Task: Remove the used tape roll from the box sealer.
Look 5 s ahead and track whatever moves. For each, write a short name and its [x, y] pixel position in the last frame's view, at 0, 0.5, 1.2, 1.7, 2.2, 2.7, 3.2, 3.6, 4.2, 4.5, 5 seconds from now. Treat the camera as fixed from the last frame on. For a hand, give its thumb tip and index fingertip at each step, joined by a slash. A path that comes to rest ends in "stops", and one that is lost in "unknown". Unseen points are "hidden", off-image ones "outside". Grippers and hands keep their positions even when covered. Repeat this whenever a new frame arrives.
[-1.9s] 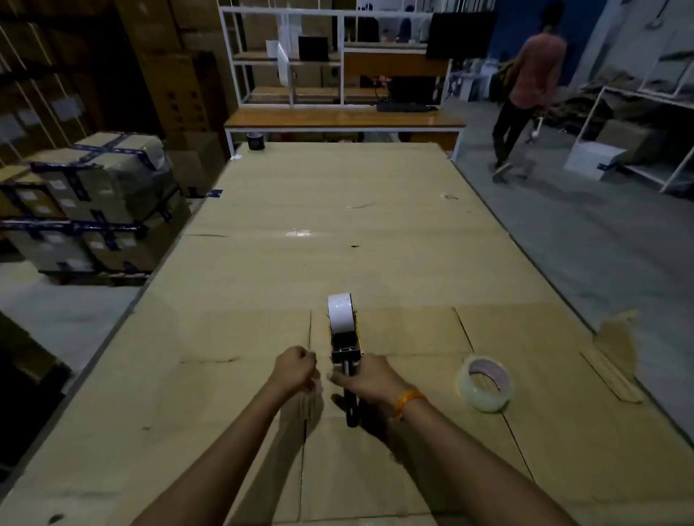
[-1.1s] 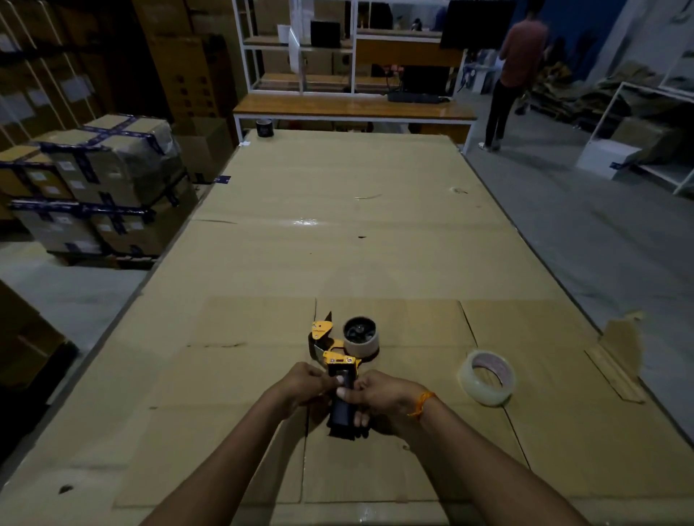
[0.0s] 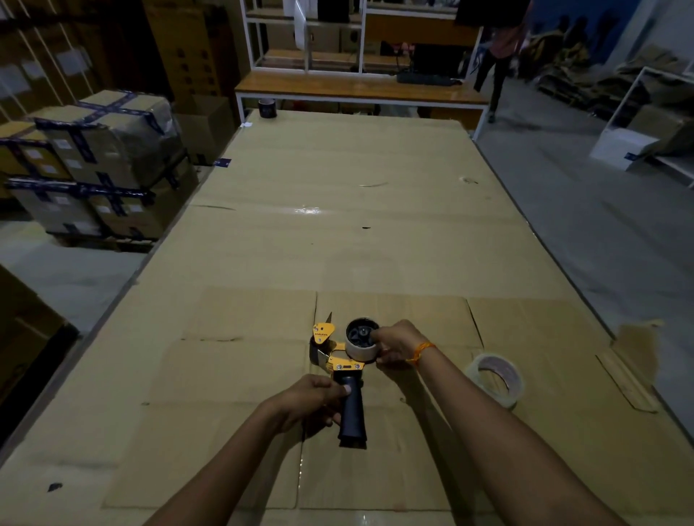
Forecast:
yellow and black tape dispenser: [346, 367] [342, 366] [339, 365] [345, 364] [347, 362] [342, 365] [330, 369] [322, 353] [315, 362] [313, 360] [331, 347]
empty white tape core: [362, 339] [361, 337] [362, 340] [357, 337] [355, 335] [351, 336] [341, 334] [330, 319] [316, 319] [314, 317] [291, 305]
left hand: [348, 389]/[347, 398] [355, 388]/[351, 397] [351, 394]/[344, 404] [352, 390]/[348, 407] [345, 314]/[337, 312] [353, 326]/[336, 329] [336, 323]/[337, 315] [323, 313]/[335, 300] [328, 337]/[325, 309] [325, 334]/[323, 308] [302, 321]/[308, 301]
right hand: [369, 343]/[379, 343] [370, 336]/[375, 340] [372, 337]/[377, 349] [371, 339]/[374, 347] [361, 335]/[375, 353] [355, 341]/[371, 347] [341, 354]/[345, 314] [335, 339]/[343, 304] [333, 342]/[335, 307] [332, 340]/[336, 307] [357, 342]/[356, 307]

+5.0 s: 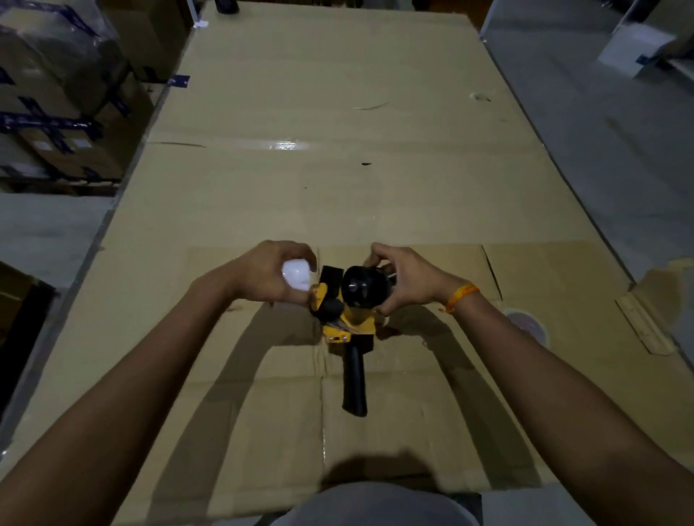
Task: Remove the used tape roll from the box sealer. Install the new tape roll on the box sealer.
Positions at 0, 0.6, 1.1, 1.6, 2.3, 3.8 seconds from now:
yellow and black tape dispenser: [350, 325] [332, 361] [336, 360] [327, 340] [335, 359] [332, 357]
empty white tape core: [296, 275] [354, 284] [395, 274] [415, 273] stops
full clear tape roll: [525, 329] [525, 329] [525, 329] [525, 329] [433, 304] [332, 309]
left hand: [314, 297]/[316, 270] [374, 299]/[351, 266] [410, 285]/[376, 236] [397, 381]/[395, 353] [370, 384]/[278, 344] [359, 383]/[279, 327]
right hand: [375, 311]/[371, 272] [341, 335]/[338, 271] [383, 293]/[411, 245] [438, 307]/[478, 272] [422, 336]/[436, 286] [318, 336]/[346, 297]

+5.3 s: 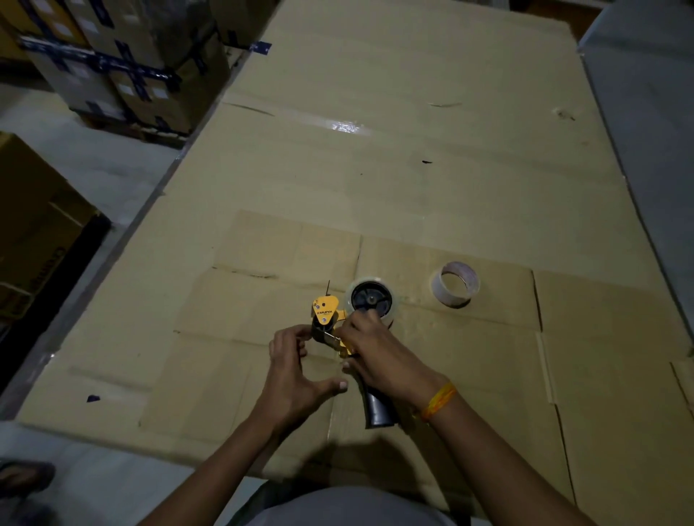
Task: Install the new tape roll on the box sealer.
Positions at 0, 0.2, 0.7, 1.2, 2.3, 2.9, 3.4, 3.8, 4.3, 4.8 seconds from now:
yellow and black tape dispenser: [345, 338] [341, 338] [355, 343] [360, 344] [359, 343] [376, 326] [378, 323] [378, 323] [382, 322] [395, 324]
full clear tape roll: [371, 300] [368, 302] [368, 305] [369, 305] [362, 302] [374, 289] [373, 287] [374, 286] [373, 287] [379, 288]
left hand: [347, 385]/[313, 330] [315, 383]/[315, 329] [326, 339]/[322, 326] [358, 335]/[343, 323] [348, 337]/[333, 344] [338, 341]/[330, 342] [331, 337]/[324, 336] [320, 335]/[327, 336] [333, 337]/[328, 334] [325, 332]/[323, 328]
right hand: [344, 363]/[335, 331] [349, 360]/[333, 340] [352, 386]/[385, 341] [353, 374]/[369, 379] [359, 370]/[374, 369] [387, 353]/[403, 355] [386, 348]/[398, 332] [385, 347]/[397, 331] [398, 348]/[406, 328] [421, 350]/[417, 330]

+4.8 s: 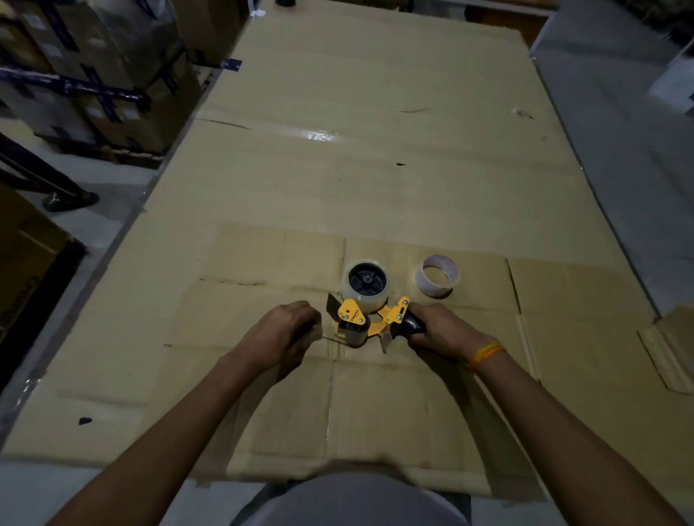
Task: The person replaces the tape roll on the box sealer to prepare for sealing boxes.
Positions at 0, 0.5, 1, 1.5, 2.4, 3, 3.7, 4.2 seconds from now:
left hand: [318, 332]/[316, 328] [313, 316]/[315, 308] [327, 295]/[322, 289] [324, 282]/[319, 272] [326, 310]/[326, 311] [331, 307]/[332, 308] [328, 302]/[330, 302] [327, 293]/[329, 289]
right hand: [412, 341]/[406, 322] [421, 336]/[416, 319] [417, 328]/[414, 315] [412, 324]/[412, 313] [416, 328]/[416, 317] [399, 348]/[402, 309] [386, 338]/[428, 330] [386, 339]/[420, 337]

